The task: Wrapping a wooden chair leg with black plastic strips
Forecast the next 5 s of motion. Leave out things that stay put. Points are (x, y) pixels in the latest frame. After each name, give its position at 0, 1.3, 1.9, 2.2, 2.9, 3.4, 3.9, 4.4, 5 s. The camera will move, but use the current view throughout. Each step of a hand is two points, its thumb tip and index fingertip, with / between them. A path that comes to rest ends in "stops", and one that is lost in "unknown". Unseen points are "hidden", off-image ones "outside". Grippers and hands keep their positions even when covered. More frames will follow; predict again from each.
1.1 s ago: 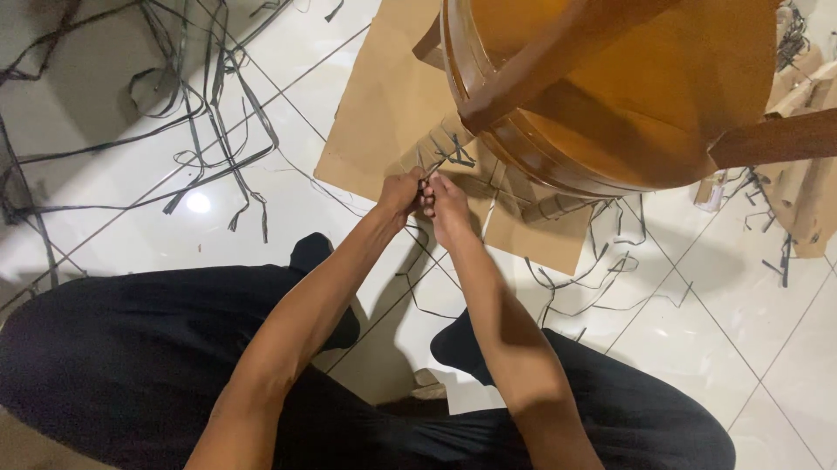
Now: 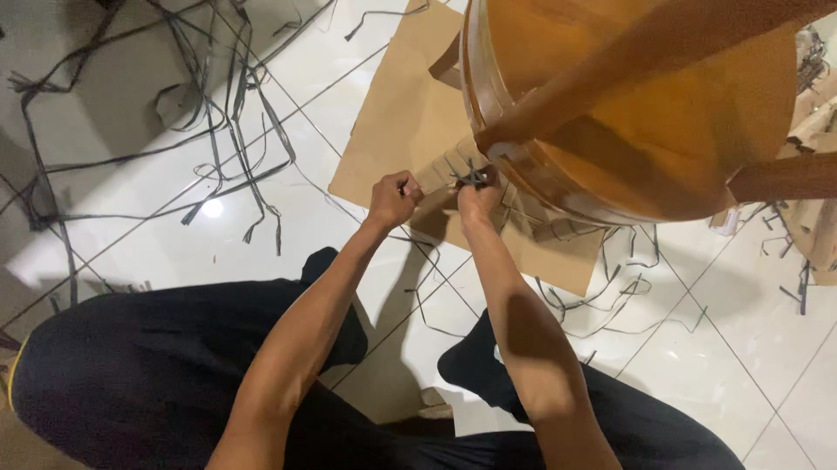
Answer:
short knotted black plastic strip: (468, 180) (452, 185) (454, 168) (452, 169) (448, 174) (449, 169) (455, 176) (460, 172) hidden
left hand: (417, 192)/(417, 193) (439, 181)/(438, 172) (437, 176)/(435, 172) (437, 176)/(436, 172) (430, 173)/(436, 171) (436, 179)/(434, 175) (427, 175)/(425, 174) (424, 204)/(421, 199) (414, 280)/(407, 273)
right hand: (468, 177)/(470, 169) (440, 195)/(437, 192) (445, 172)/(448, 174) (443, 171)/(447, 174) (440, 180)/(443, 175) (447, 174)/(441, 178) (459, 180)/(454, 183) (498, 258)/(494, 257) (587, 269)/(594, 262)

